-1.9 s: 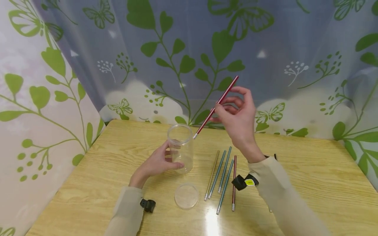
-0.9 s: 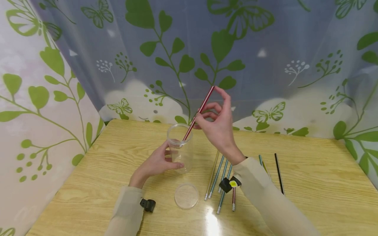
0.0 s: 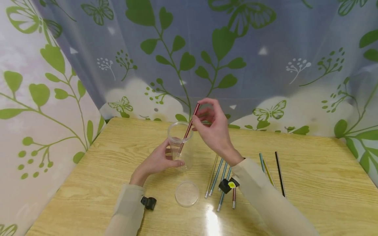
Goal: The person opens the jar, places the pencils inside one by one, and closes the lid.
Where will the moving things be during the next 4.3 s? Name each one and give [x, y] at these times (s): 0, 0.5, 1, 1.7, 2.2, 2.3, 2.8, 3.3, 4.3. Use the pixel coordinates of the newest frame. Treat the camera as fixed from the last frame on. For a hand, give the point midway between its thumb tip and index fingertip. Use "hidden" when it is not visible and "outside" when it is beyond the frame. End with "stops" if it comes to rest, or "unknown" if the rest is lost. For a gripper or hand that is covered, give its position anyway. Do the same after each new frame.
red pencil: [188, 130] [183, 144] [182, 150] [181, 146] stops
right hand: [195, 111] [184, 124] [182, 131] [187, 127] [202, 133] [207, 134] [232, 139] [254, 143] [274, 158]

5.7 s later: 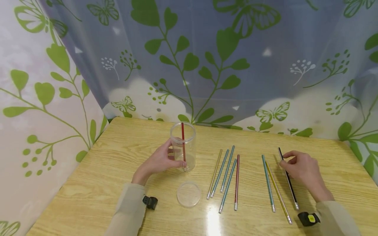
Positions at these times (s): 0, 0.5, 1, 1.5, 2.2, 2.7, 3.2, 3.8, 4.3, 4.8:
black pencil: [288, 178] [288, 173] [283, 165] [278, 158] [272, 145] [267, 135] [260, 128] [246, 113] [236, 106] [222, 101]
right hand: [278, 158] [277, 152] [276, 142] [277, 136] [273, 125] [270, 115] [265, 108] [252, 98] [245, 90] [231, 86]

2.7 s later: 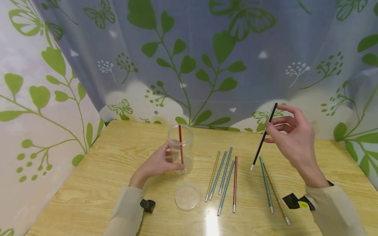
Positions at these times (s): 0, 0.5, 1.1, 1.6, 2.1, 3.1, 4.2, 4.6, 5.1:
black pencil: [264, 136] [257, 129] [243, 115] [233, 107] [218, 103] [194, 116] [187, 143] [186, 149] [184, 151]
right hand: [267, 117] [261, 110] [249, 99] [241, 92] [228, 88] [198, 101] [187, 125] [186, 132] [184, 133]

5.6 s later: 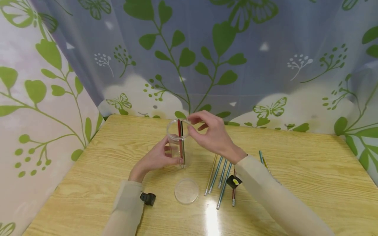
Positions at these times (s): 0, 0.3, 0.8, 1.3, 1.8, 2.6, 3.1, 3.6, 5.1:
red pencil: [234, 190] [234, 190] [234, 190] [234, 190] [234, 190] [240, 181] [244, 180] [246, 177] [231, 140]
right hand: [189, 124] [197, 127] [211, 134] [225, 145] [233, 152] [235, 162] [235, 163] [237, 157] [236, 122]

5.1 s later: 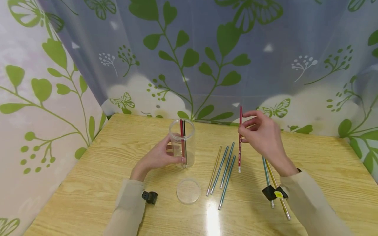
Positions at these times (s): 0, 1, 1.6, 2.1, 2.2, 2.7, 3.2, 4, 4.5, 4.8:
red pencil: [240, 139] [231, 118] [225, 103] [211, 99] [209, 99] [202, 99] [197, 107] [190, 128] [189, 138] [187, 143]
right hand: [239, 123] [234, 104] [229, 91] [217, 87] [215, 87] [208, 87] [201, 92] [190, 112] [184, 125] [181, 130]

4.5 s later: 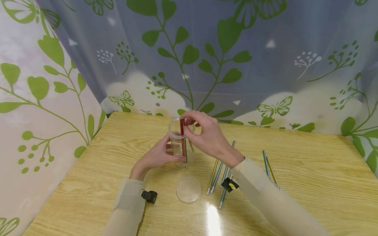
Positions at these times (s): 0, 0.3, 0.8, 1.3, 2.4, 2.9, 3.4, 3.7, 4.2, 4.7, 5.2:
red pencil: [189, 137] [187, 142] [183, 145] stops
gold pencil: [275, 180] [275, 180] [275, 180] [275, 180] [275, 180] [275, 180] [275, 180] [275, 180] [271, 191] [276, 194] [282, 192]
right hand: [183, 124] [181, 129] [180, 130] [186, 127] [229, 136] [243, 142] [257, 148] [262, 153] [266, 158] [267, 158] [274, 154]

